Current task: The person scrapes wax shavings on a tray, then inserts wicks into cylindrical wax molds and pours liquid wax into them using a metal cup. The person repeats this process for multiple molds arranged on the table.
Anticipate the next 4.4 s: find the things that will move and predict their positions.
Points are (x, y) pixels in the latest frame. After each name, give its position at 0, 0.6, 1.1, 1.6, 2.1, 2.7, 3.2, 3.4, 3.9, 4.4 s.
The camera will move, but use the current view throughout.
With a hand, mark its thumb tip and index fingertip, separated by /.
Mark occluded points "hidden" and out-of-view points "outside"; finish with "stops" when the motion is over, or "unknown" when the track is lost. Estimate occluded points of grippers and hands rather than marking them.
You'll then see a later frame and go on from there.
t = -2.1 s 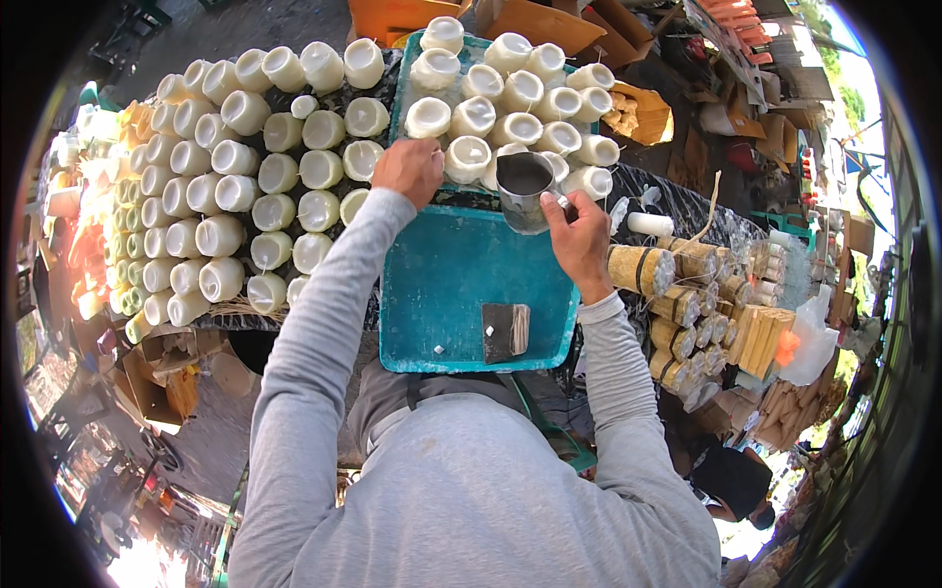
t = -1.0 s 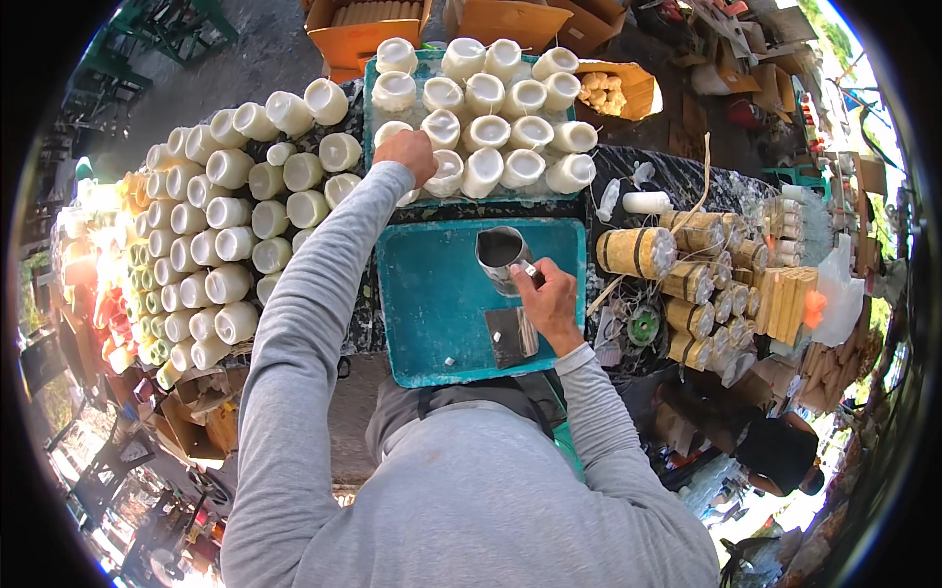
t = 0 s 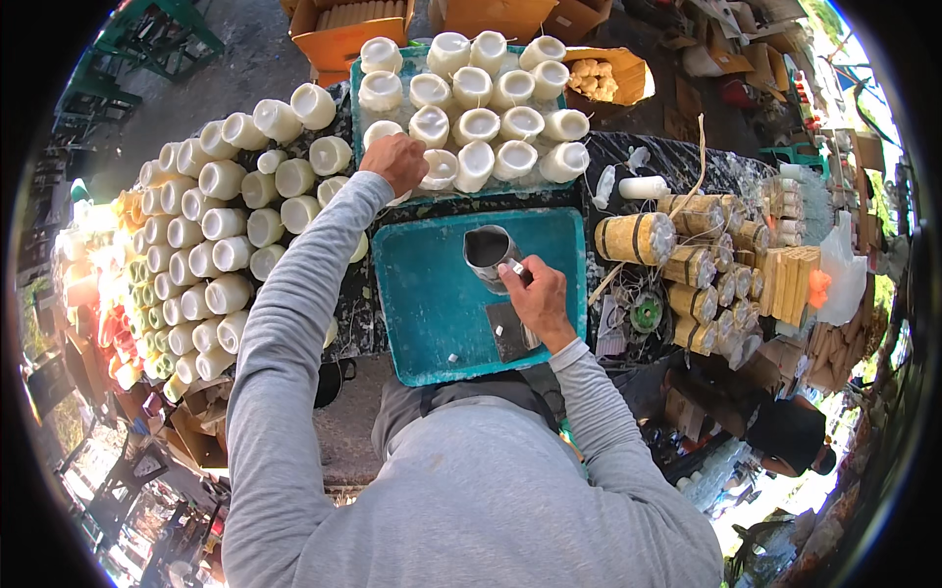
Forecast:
metal pouring cup: (490, 257) (490, 226) (465, 165) (503, 193) (537, 258) (521, 219) (474, 156) (480, 180) (326, 383) (320, 371)
left hand: (420, 163)/(410, 162) (407, 152)/(401, 155) (416, 283)/(416, 280) (429, 293)/(433, 283) (449, 309)/(441, 301) (452, 341)/(452, 326) (450, 334)/(452, 315) (427, 357)/(430, 342) (389, 426)/(398, 428) (380, 442)/(381, 438)
right hand: (503, 269)/(519, 276) (505, 237)/(527, 242) (475, 165)/(496, 158) (525, 204)/(544, 215) (555, 286)/(570, 294) (541, 227)/(559, 221) (488, 165)/(509, 153) (505, 186)/(529, 199) (318, 390)/(328, 375) (298, 379)/(300, 369)

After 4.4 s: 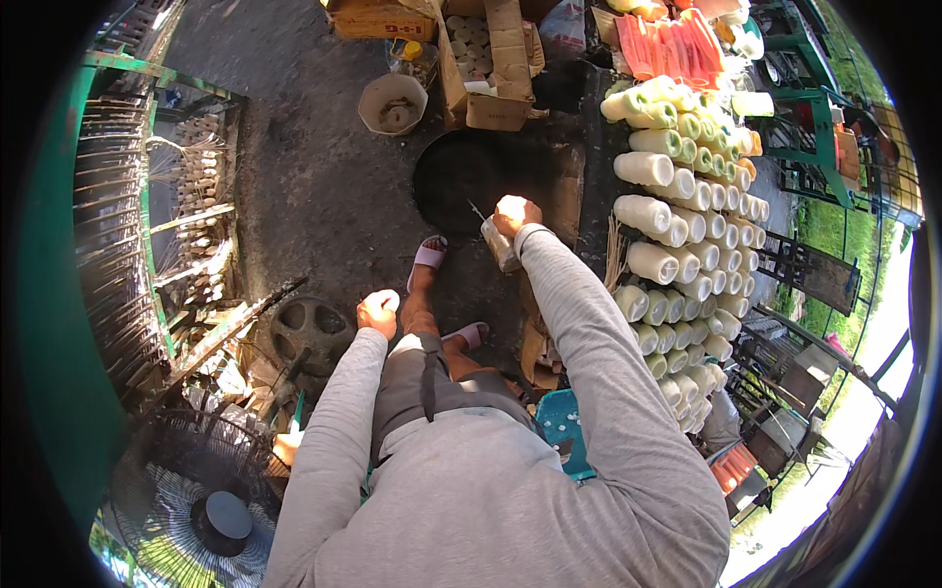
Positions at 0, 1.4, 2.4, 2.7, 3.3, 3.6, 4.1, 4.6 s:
metal pouring cup: (500, 243) (549, 301) (602, 451) stops
left hand: (393, 298)/(393, 295) (385, 257)/(381, 264) (623, 409)/(634, 389) (625, 413)/(636, 387) (622, 423)/(639, 401) (629, 420)/(647, 406) (655, 402)/(686, 416) (655, 398)/(684, 416)
right hand: (500, 214)/(504, 214) (554, 334)/(537, 337) (631, 449)/(635, 448) (652, 425)/(664, 419) (645, 420)/(667, 420) (645, 417)/(666, 418) stops

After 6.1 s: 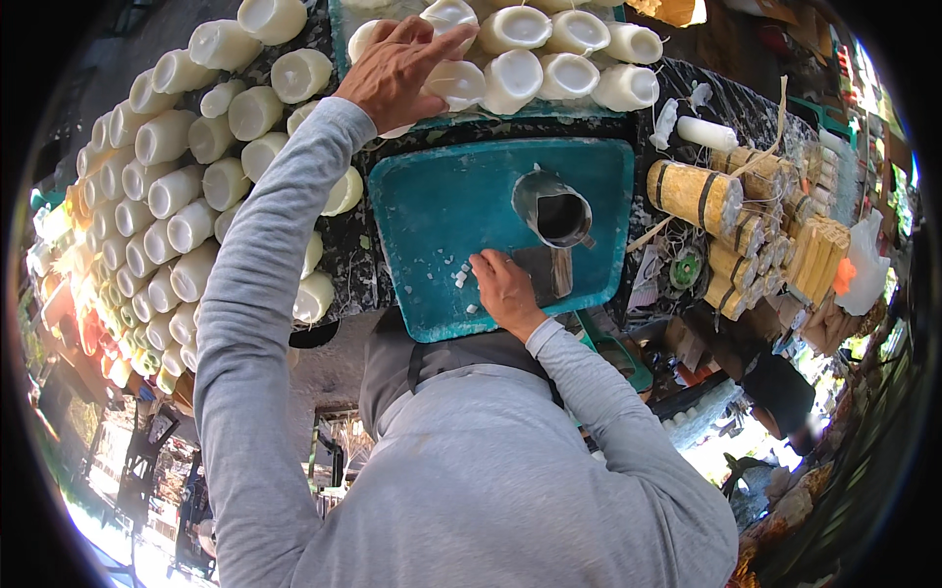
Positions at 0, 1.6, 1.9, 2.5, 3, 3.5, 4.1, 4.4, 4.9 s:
left hand: (436, 98)/(475, 29) (433, 104)/(484, 34) (420, 104)/(475, 35) (426, 105)/(474, 29) (456, 209)/(447, 189) (479, 139)/(430, 106) (499, 112)/(437, 83) (503, 113)/(458, 79) (505, 107)/(464, 78)
right hand: (480, 274)/(475, 258) (455, 253)/(458, 240) (469, 284)/(476, 267) (538, 311)/(546, 299) (520, 297)/(527, 279) (515, 99)/(512, 88) (453, 44)/(475, 72) stops

